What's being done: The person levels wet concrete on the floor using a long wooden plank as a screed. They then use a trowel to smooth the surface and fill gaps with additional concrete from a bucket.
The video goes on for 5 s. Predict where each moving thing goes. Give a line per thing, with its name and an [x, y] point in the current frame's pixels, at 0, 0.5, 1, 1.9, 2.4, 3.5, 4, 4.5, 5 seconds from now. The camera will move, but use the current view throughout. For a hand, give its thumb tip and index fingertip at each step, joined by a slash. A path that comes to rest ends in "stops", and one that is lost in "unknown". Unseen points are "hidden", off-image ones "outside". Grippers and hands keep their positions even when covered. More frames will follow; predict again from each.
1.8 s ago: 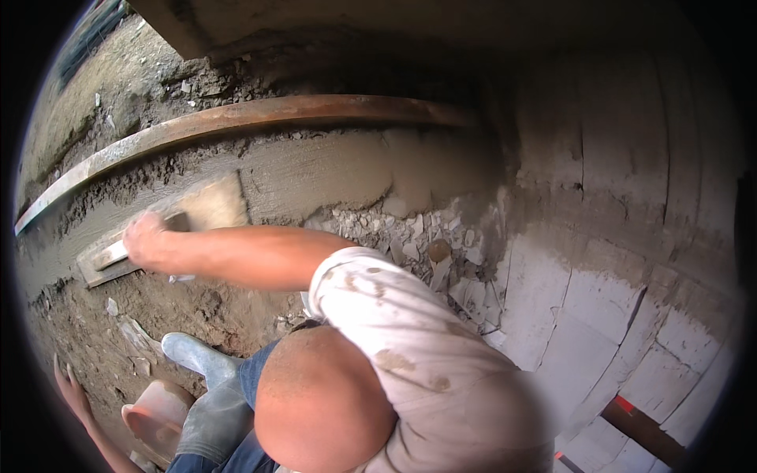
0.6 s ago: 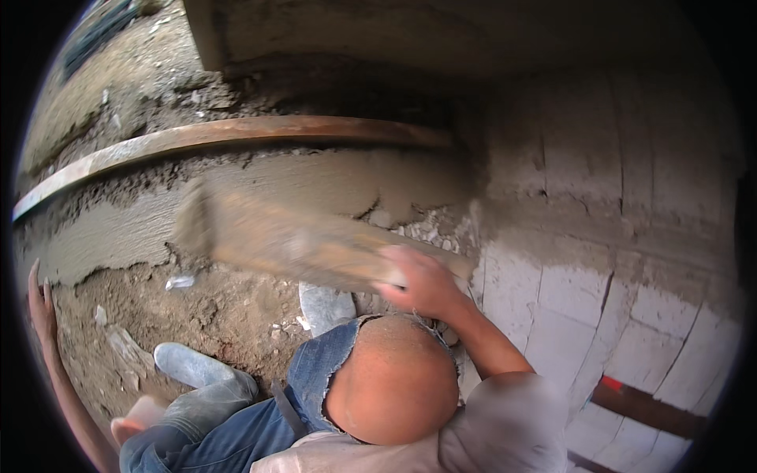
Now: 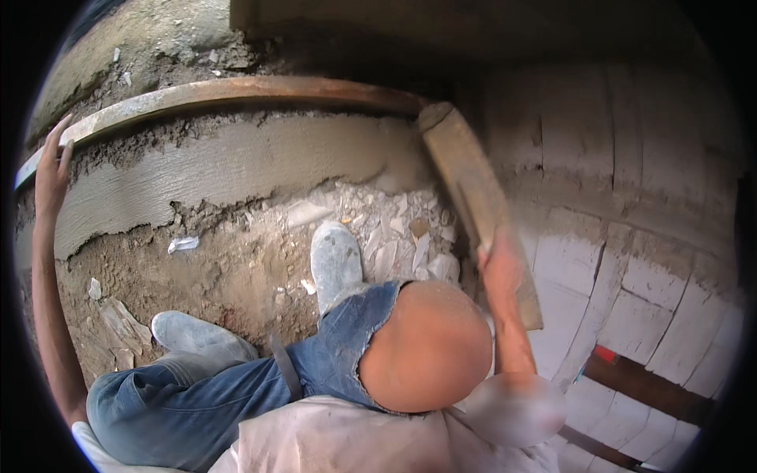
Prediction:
long wooden float with handle: [483, 207] [480, 213] [407, 207] [410, 210] [406, 214] [383, 197] [370, 154] [351, 160] [309, 176]
left hand: [64, 146]/[63, 121] [69, 141]/[70, 116] [65, 183]/[64, 154] [60, 175]/[57, 151] [58, 173]/[56, 149] unknown
right hand: [480, 249]/[493, 235] [491, 245]/[505, 223] [421, 230]/[423, 211] [425, 235]/[419, 218] [418, 232]/[428, 210] [396, 224]/[401, 193] [362, 166]/[361, 146] [391, 164]/[392, 144] [305, 193]/[314, 172]

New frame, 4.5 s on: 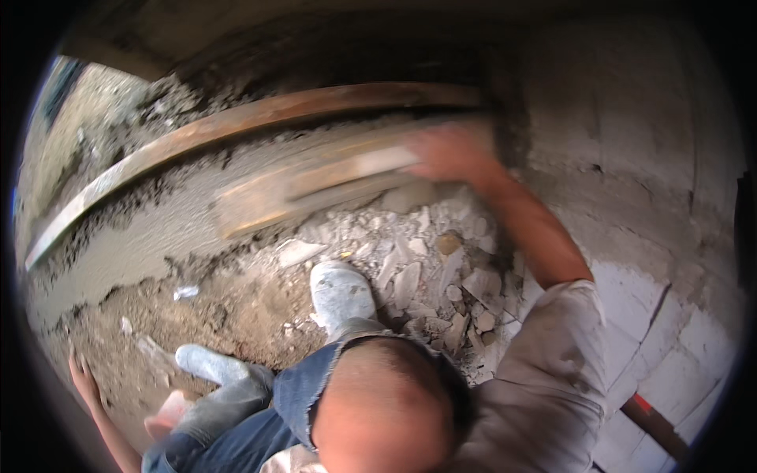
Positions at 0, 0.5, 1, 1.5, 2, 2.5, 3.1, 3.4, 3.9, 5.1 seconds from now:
long wooden float with handle: [349, 175] [289, 215] [322, 173] [198, 219] [106, 265] [71, 296] [69, 297] [89, 286] [183, 243] [79, 286]
left hand: [81, 362]/[71, 351] [58, 321]/[50, 307] [64, 326]/[53, 311] [108, 379]/[105, 377] [112, 331]/[117, 351] [115, 324]/[120, 349] [112, 326]/[119, 348] [109, 328]/[116, 347] [119, 328]/[125, 349] [113, 346]/[122, 362]
right hand: [398, 174]/[399, 146] [286, 236]/[295, 208] [403, 167]/[400, 134] [252, 222]/[240, 185] [120, 265]/[108, 241] [73, 297]/[66, 279] [69, 297]/[64, 289] [90, 286]/[84, 275] [222, 239]/[202, 218] [81, 285]/[75, 266]

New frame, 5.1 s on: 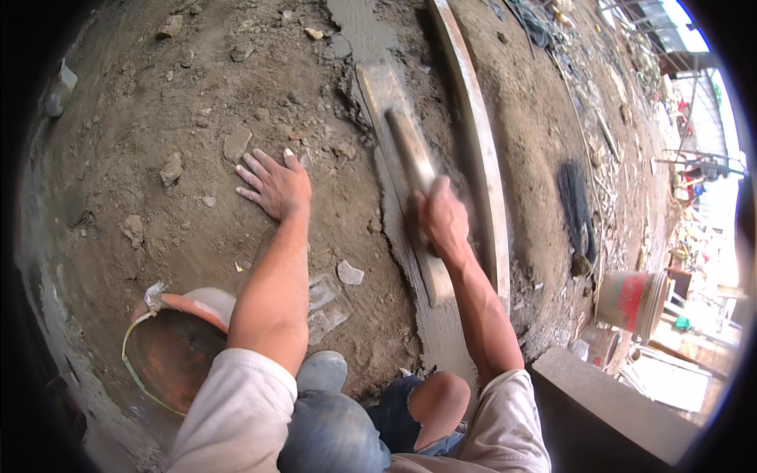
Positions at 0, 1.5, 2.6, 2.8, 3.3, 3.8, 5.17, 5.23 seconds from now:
long wooden float with handle: [408, 171] [448, 412] [372, 64] [365, 39] [361, 42] outside outside outside
left hand: [286, 155]/[251, 153] [286, 159]/[247, 156] [286, 163]/[252, 156] [291, 170]/[254, 163] [214, 221]/[204, 204] [55, 216]/[68, 235] outside outside
right hand: [417, 193]/[438, 190] [454, 441]/[463, 438] [378, 70]/[396, 70] [367, 42]/[386, 40] [378, 84]/[395, 83] [343, 10]/[359, 8] outside outside

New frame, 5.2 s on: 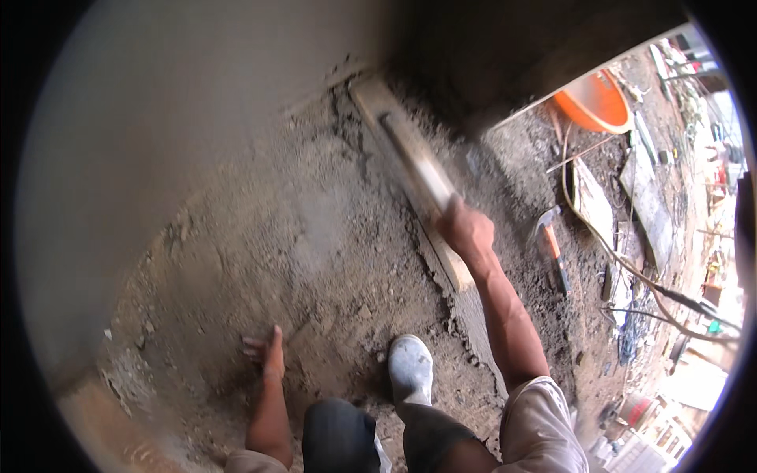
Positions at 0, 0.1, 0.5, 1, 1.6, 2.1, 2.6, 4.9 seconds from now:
long wooden float with handle: [416, 175] [418, 172] [431, 195] [404, 210] [437, 187] [416, 175] [416, 178] [514, 411]
right hand: [438, 211]/[455, 199] [436, 201]/[452, 191] [450, 213]/[464, 196] [418, 227]/[407, 213] [453, 206]/[464, 191] [421, 183]/[441, 180] [427, 183]/[443, 179] [521, 428]/[523, 427]

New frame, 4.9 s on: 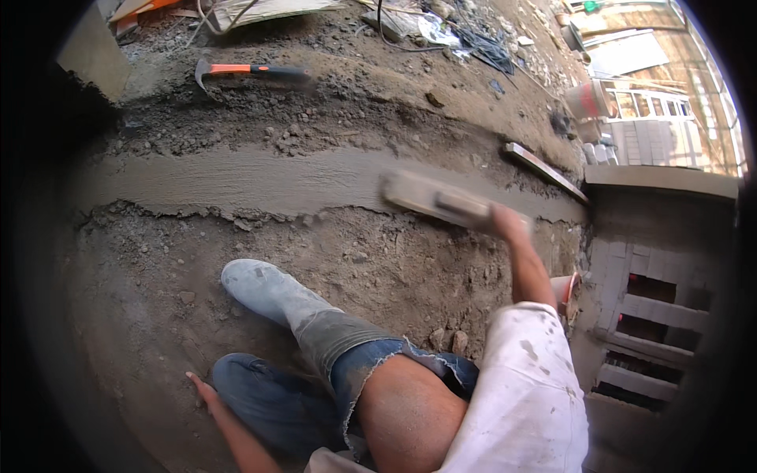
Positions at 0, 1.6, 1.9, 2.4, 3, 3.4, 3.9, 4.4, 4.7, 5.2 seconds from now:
long wooden float with handle: [455, 205] [489, 202] [560, 228] [537, 291] [513, 401] outside [499, 435] [568, 373] [584, 360] [598, 306]
left hand: [184, 372]/[193, 369] [226, 380]/[208, 395] [234, 414]/[221, 415] [387, 399]/[355, 375] outside/[486, 469] [549, 456]/[523, 435] [558, 397]/[535, 386] [618, 354]/[604, 342] [587, 332]/[575, 324] [620, 297]/[611, 292]
right hand: [482, 210]/[484, 206] [525, 209]/[524, 205] [579, 244]/[579, 237] [568, 323]/[570, 316] [548, 440]/[544, 437] outside [531, 461]/[524, 461] [591, 398]/[588, 398] [606, 382]/[604, 382] [627, 327]/[627, 322]

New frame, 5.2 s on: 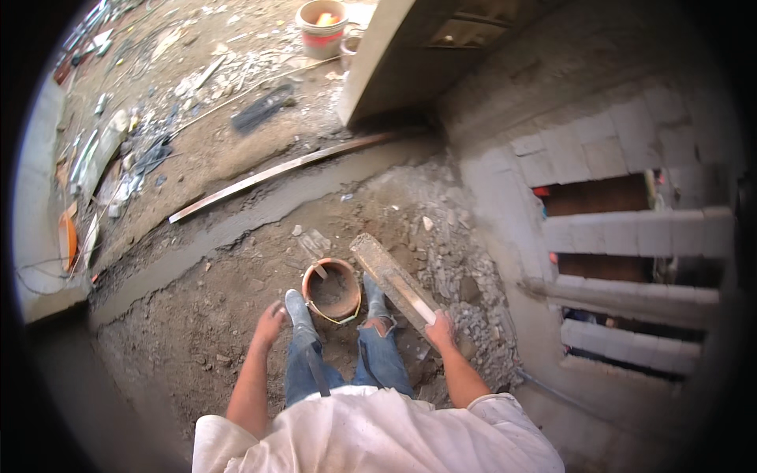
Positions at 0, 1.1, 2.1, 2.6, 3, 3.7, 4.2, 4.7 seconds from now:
long wooden float with handle: [400, 290] [346, 217] [346, 217] hidden hidden hidden hidden hidden
orange bucket with yellow handle: [332, 291] [321, 281] outside outside outside outside hidden outside
small trowel with wooden handle: [323, 274] [317, 269] [328, 464] [255, 467] outside outside outside outside
left hand: [282, 310]/[279, 302] [334, 302]/[332, 305] outside outside outside outside unknown
right hand: [429, 325]/[437, 314] [316, 262]/[300, 254] [323, 463]/[319, 456] [250, 466]/[242, 462] outside outside outside outside

